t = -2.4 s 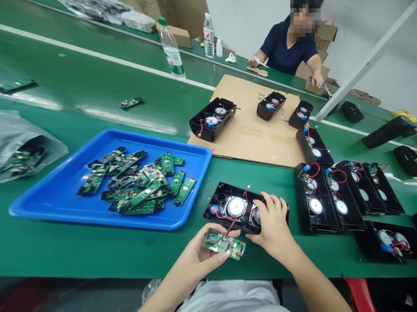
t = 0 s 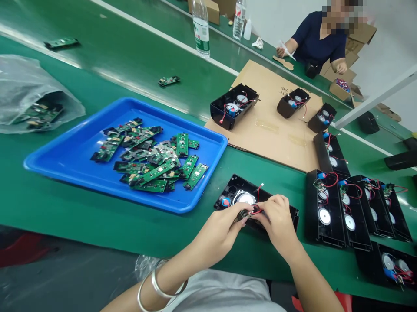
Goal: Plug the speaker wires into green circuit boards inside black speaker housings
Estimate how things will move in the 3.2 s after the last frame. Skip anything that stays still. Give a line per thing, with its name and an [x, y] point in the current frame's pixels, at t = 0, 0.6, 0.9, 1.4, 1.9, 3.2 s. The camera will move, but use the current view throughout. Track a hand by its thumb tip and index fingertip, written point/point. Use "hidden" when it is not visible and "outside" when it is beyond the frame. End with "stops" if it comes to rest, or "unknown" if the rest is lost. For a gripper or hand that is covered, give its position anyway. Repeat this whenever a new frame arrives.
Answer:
black speaker housing: [257, 205] [257, 205] [257, 205] [257, 205] [257, 205] [372, 146]
green circuit board: [243, 214] [242, 214] [250, 209] [249, 211] [251, 213] hidden
left hand: [243, 219]/[255, 213] [244, 218]/[247, 207] [250, 215]/[254, 205] [253, 216]/[254, 205] [253, 216]/[256, 209] [268, 136]/[261, 132]
right hand: [255, 209]/[253, 211] [265, 204]/[264, 203] [261, 214]/[254, 220] [259, 214]/[256, 226] [253, 213]/[253, 221] [374, 161]/[395, 149]

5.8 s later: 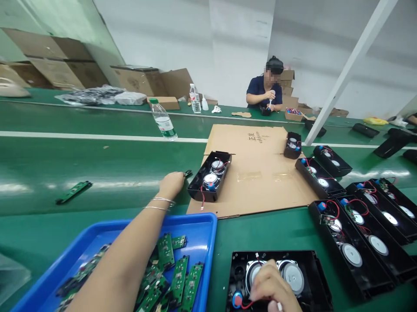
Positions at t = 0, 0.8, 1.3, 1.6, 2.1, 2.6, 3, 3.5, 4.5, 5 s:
green circuit board: [187, 174] [229, 311] outside outside outside outside [263, 294] [266, 300] [249, 311] [265, 290]
left hand: [192, 178]/[189, 176] outside/[232, 299] outside/[241, 304] outside/[244, 304] outside outside [274, 300]/[269, 282] [272, 300]/[275, 283] outside/[254, 296] [273, 291]/[272, 274]

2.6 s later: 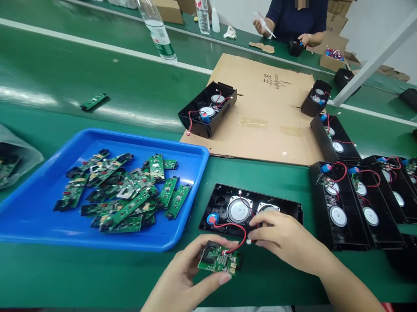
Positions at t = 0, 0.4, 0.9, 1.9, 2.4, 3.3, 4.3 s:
black speaker housing: [253, 213] [253, 213] [253, 213] [253, 213] [253, 213] [253, 213] [345, 158]
green circuit board: [220, 258] [239, 223] [240, 227] [220, 230] [241, 220] [241, 226] [344, 155]
left hand: [233, 268]/[229, 250] [245, 230]/[245, 217] [242, 230]/[250, 218] [225, 235]/[225, 221] [245, 223]/[249, 211] [243, 226]/[253, 218] [277, 133]/[269, 130]
right hand: [256, 232]/[246, 242] [260, 218]/[254, 227] [253, 223]/[252, 236] [257, 207]/[255, 205] [258, 225]/[249, 231] [252, 221]/[252, 231] [365, 201]/[386, 151]

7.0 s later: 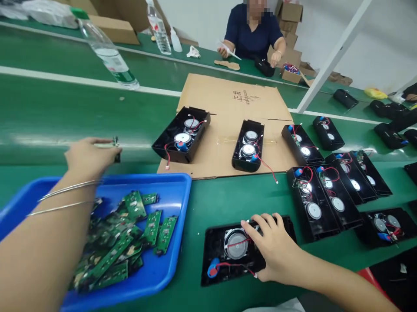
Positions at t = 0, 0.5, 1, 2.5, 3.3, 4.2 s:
green circuit board: hidden hidden [187, 295] [205, 285] [206, 288] [225, 266]
right hand: [254, 274]/[239, 222] [224, 310]/[223, 309] [228, 311]/outside [217, 290]/[216, 303] [217, 298]/[215, 299] [248, 252]/[240, 254]

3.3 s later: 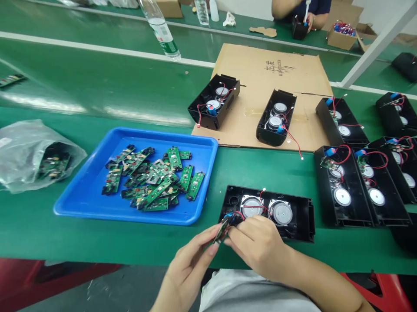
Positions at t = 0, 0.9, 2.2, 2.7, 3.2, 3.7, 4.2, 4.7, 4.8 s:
green circuit board: [222, 231] [240, 220] [247, 215] [250, 224] [240, 221] [245, 218] [255, 216] stops
left hand: [218, 245]/[222, 230] [244, 226]/[242, 211] [252, 225]/[256, 210] [246, 227]/[262, 217] [243, 225]/[249, 213] [251, 223]/[248, 210] [258, 222]/[258, 208] [259, 223]/[268, 215] [259, 224]/[267, 216]
right hand: [230, 239]/[228, 242] [262, 214]/[254, 215] [260, 220]/[258, 231] [257, 219]/[253, 214] [264, 202]/[259, 190] [278, 213]/[274, 222] [273, 219]/[266, 225] [267, 219]/[266, 225] [266, 217]/[266, 223]

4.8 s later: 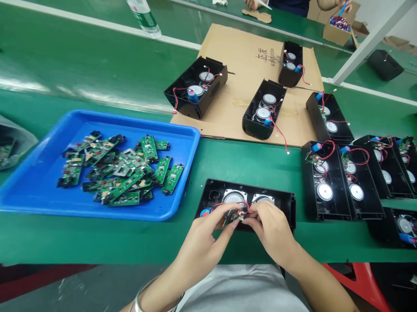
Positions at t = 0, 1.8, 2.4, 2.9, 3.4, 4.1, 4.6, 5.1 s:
black speaker housing: [248, 205] [363, 104] [366, 113] stops
black speaker housing: [263, 109] [264, 112] [261, 153] [258, 196] [258, 202] stops
green circuit board: [149, 148] [149, 148] [149, 148] [149, 148] [150, 143] [150, 149] [192, 202] [188, 206]
left hand: [236, 220]/[246, 212] [260, 122]/[250, 126] unknown
right hand: [246, 214]/[246, 219] [358, 101]/[367, 100] [355, 118]/[348, 112] [210, 213]/[201, 206] [202, 214]/[187, 216] [212, 228]/[208, 231] [207, 215]/[200, 221] [209, 217]/[204, 230]

